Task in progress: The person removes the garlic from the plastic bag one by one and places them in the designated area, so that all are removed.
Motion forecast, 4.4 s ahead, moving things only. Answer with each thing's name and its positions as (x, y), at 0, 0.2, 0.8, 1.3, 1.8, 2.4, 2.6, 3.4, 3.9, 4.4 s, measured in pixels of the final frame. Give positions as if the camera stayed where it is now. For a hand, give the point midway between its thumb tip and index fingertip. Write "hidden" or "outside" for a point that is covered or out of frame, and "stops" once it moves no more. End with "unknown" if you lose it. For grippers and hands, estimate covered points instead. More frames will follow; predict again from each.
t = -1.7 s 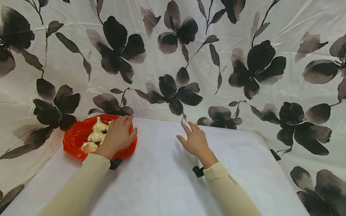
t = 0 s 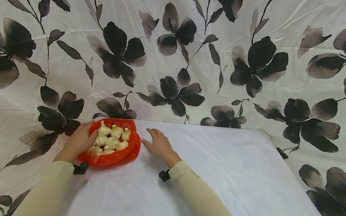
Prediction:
red plastic bag of garlic: (106, 143) (106, 143) (106, 143) (107, 144) (111, 144) (121, 146) (124, 146) (148, 148) (163, 150) (176, 152)
white garlic bulb: (122, 145) (122, 145) (122, 145) (122, 146) (127, 146) (136, 148) (140, 149) (164, 150) (179, 153) (191, 156)
white garlic bulb: (108, 152) (108, 152) (108, 152) (108, 152) (113, 152) (122, 155) (127, 156) (151, 157) (166, 160) (180, 162)
left hand: (93, 124) (88, 125) (74, 131) (74, 135) (79, 135) (89, 138) (93, 138) (118, 141) (134, 143) (146, 145)
right hand: (141, 134) (137, 134) (129, 138) (128, 141) (134, 141) (143, 144) (148, 144) (171, 145) (186, 148) (199, 151)

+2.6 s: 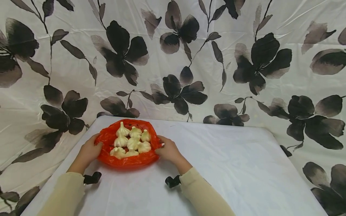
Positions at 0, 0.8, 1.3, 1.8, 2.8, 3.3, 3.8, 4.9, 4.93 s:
red plastic bag of garlic: (128, 145) (152, 146) (166, 148) (179, 150) (187, 151) (188, 151) (186, 151) (180, 151) (180, 151)
white garlic bulb: (144, 147) (167, 148) (182, 151) (194, 154) (203, 155) (202, 155) (201, 154) (194, 152) (194, 152)
white garlic bulb: (131, 154) (155, 155) (170, 157) (184, 159) (194, 161) (190, 160) stops
left hand: (97, 137) (122, 140) (137, 142) (149, 143) (157, 145) (161, 139) (160, 139) (153, 139) (153, 139)
right hand: (151, 142) (174, 143) (190, 146) (202, 149) (210, 149) (203, 146) (193, 150) (189, 149) (189, 148)

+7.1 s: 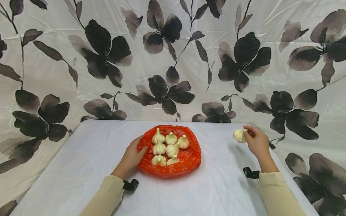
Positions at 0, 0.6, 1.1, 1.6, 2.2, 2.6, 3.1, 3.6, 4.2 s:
white garlic bulb: (240, 136) (252, 140) (257, 144) (261, 145) (261, 147) (260, 147) (260, 147) (258, 148) hidden
right hand: (239, 129) (251, 133) (256, 137) (261, 139) (260, 141) (258, 142) (258, 142) (254, 138) (238, 129)

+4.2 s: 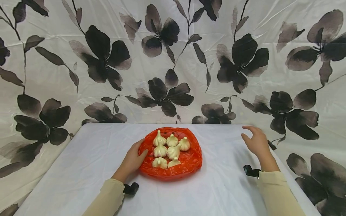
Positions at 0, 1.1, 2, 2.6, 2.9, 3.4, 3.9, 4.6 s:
right hand: (237, 130) (209, 132) (183, 144) (175, 152) (173, 154) (170, 159) (169, 160) (169, 155)

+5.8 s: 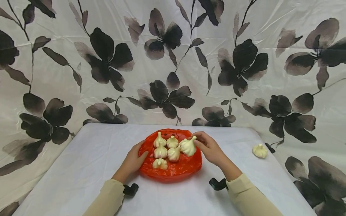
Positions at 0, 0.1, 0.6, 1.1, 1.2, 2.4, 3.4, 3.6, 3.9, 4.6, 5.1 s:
white garlic bulb: (188, 147) (191, 146) (201, 145) (209, 143) (210, 142) (229, 143) (241, 144) (243, 145) (245, 146) (248, 148) (247, 149)
right hand: (187, 139) (189, 138) (197, 135) (205, 133) (206, 133) (226, 134) (239, 136) (241, 137) (243, 138) stops

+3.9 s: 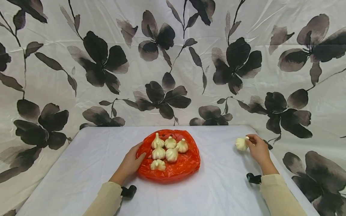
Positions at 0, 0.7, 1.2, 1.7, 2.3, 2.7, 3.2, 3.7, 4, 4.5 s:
right hand: (240, 136) (242, 138) (241, 139) (241, 137) (233, 133) (226, 131) (215, 128) (205, 128) (199, 128) (189, 130)

